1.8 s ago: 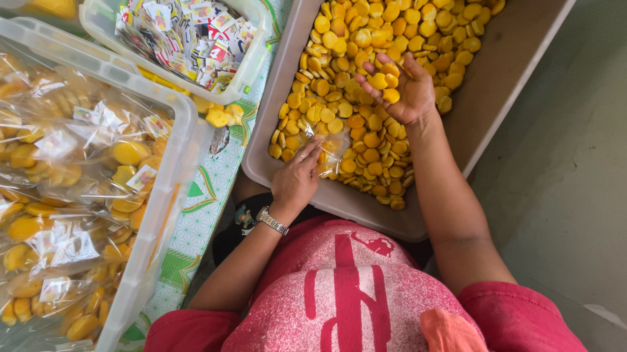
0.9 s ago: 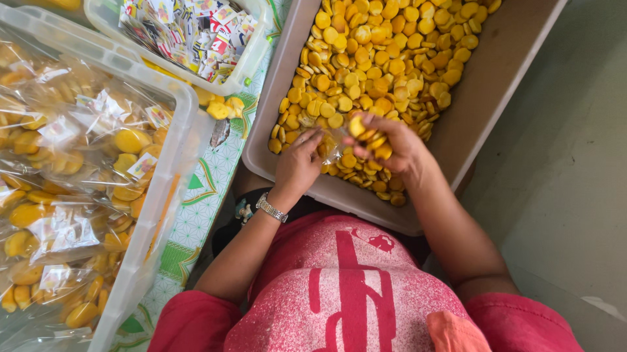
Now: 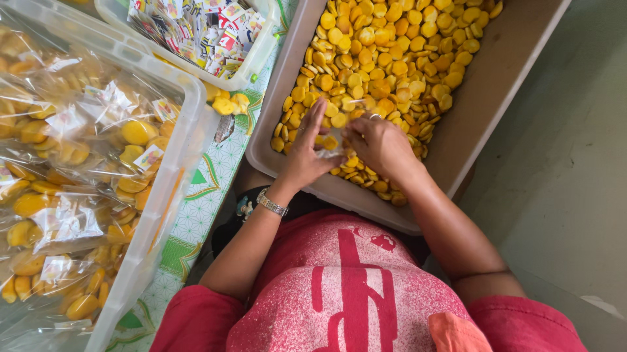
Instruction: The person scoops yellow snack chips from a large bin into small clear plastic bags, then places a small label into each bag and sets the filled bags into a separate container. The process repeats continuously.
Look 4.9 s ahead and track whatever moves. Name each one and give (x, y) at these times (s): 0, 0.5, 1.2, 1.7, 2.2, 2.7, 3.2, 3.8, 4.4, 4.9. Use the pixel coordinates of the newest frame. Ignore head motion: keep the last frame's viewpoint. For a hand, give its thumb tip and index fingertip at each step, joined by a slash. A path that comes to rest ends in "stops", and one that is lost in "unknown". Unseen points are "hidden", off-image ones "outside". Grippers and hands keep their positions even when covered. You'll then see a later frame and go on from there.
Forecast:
clear plastic bag: (334, 137) (327, 126) (339, 135) (338, 131) (327, 132) (277, 166) outside (41, 196) stops
clear plastic bag: hidden hidden hidden hidden hidden (322, 148) (316, 144) (327, 108) (330, 136) (335, 138)
small printed label: hidden hidden hidden (294, 41) (335, 136) (199, 170) outside (30, 191) stops
handful of yellow chips: (330, 143) (326, 133) (337, 139) (334, 137) (325, 138) (283, 169) outside (41, 202) stops
left hand: (345, 157)/(327, 101) (337, 161)/(334, 120) (340, 163)/(337, 125) (338, 160)/(333, 119) (335, 159)/(330, 119) (277, 180)/(276, 167) outside (320, 167)/(310, 141) (329, 138)/(318, 138) (315, 142)/(326, 131)
right hand: (344, 139)/(345, 134) (330, 135)/(330, 126) (235, 32)/(218, 25) (287, 45)/(281, 36) (343, 142)/(333, 133) (332, 132)/(327, 124) (326, 132)/(324, 130) (348, 116)/(352, 118) (335, 142)/(338, 134) (350, 139)/(351, 130)

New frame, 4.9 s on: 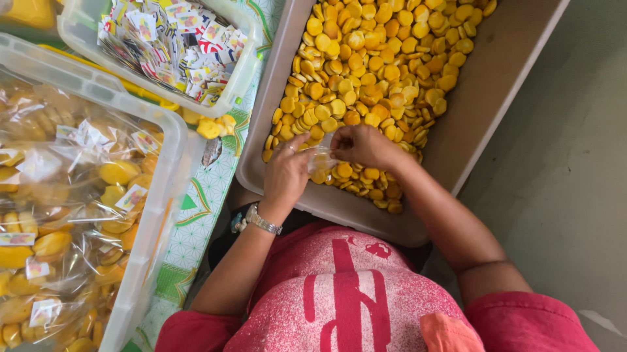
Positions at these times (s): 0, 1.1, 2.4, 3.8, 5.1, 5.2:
clear plastic bag: (322, 155) (321, 152) (322, 156) (323, 153) (323, 143) (322, 143)
handful of yellow chips: hidden (403, 55) (396, 70) (334, 137) hidden hidden
left hand: (301, 162)/(312, 151) (293, 161)/(300, 150) (293, 162)/(300, 151) (321, 151)/(315, 123) (312, 171)/(318, 146) (312, 172)/(317, 147)
right hand: (339, 155)/(339, 146) (432, 31)/(402, 35) (406, 53)/(387, 48) (330, 146)/(323, 134) (319, 71)/(313, 35) (322, 69)/(314, 37)

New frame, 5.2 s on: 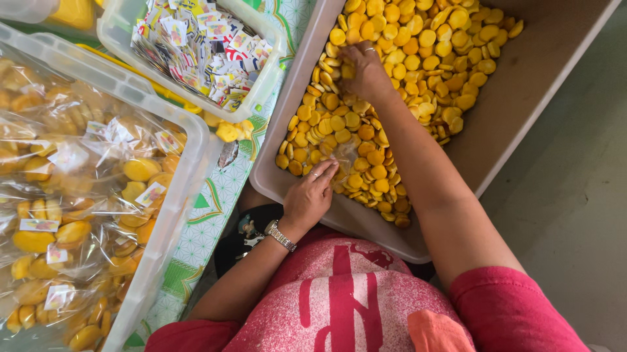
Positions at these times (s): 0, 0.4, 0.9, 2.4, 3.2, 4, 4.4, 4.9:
clear plastic bag: (341, 158) (342, 155) (343, 158) (325, 153) (328, 161) (332, 155) (287, 195) outside
small printed label: hidden hidden hidden hidden hidden (325, 131) (220, 188) (10, 301)
handful of yellow chips: hidden hidden hidden (325, 157) (327, 162) (329, 160) (290, 198) outside
handful of yellow chips: (347, 71) (376, 62) (349, 73) hidden hidden hidden hidden hidden
left hand: (328, 185)/(336, 162) (329, 185)/(337, 161) (327, 179)/(335, 157) (339, 181)/(328, 140) (338, 181)/(336, 153) (339, 182)/(334, 148) (300, 219)/(293, 184) outside
right hand: (346, 83)/(342, 53) (369, 63)/(373, 53) (343, 83)/(350, 63) (325, 173)/(326, 155) (229, 24)/(231, 15) (328, 132)/(324, 127) (326, 126)/(324, 117) (330, 159)/(331, 153)

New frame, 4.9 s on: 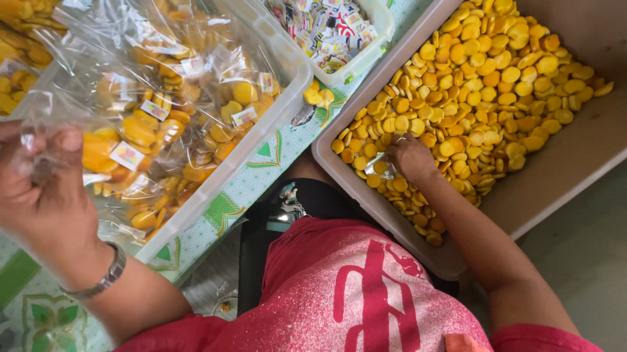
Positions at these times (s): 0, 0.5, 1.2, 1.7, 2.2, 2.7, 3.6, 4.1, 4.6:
clear plastic bag: (103, 152) (193, 124) stops
clear plastic bag: (380, 165) (365, 191) (414, 159) (409, 159) (413, 167) (415, 157) (409, 163) stops
small printed label: (126, 155) (201, 134) stops
handful of yellow chips: (106, 154) (193, 125) stops
handful of yellow chips: hidden hidden hidden hidden hidden hidden (464, 112) (501, 121) (528, 132)
left hand: (82, 153)/(74, 146) (174, 180)/(128, 161) (415, 155)/(417, 153) (408, 175)/(399, 163) (397, 172)/(404, 174) (384, 159)/(397, 144) stops
right hand: (387, 160)/(389, 156) (374, 185)/(376, 183) (410, 173)/(415, 174) (408, 167)/(410, 156) (420, 182)/(423, 166) (459, 112)/(456, 103) (451, 109)/(473, 101) (496, 106)/(495, 105) (565, 120)/(550, 100)

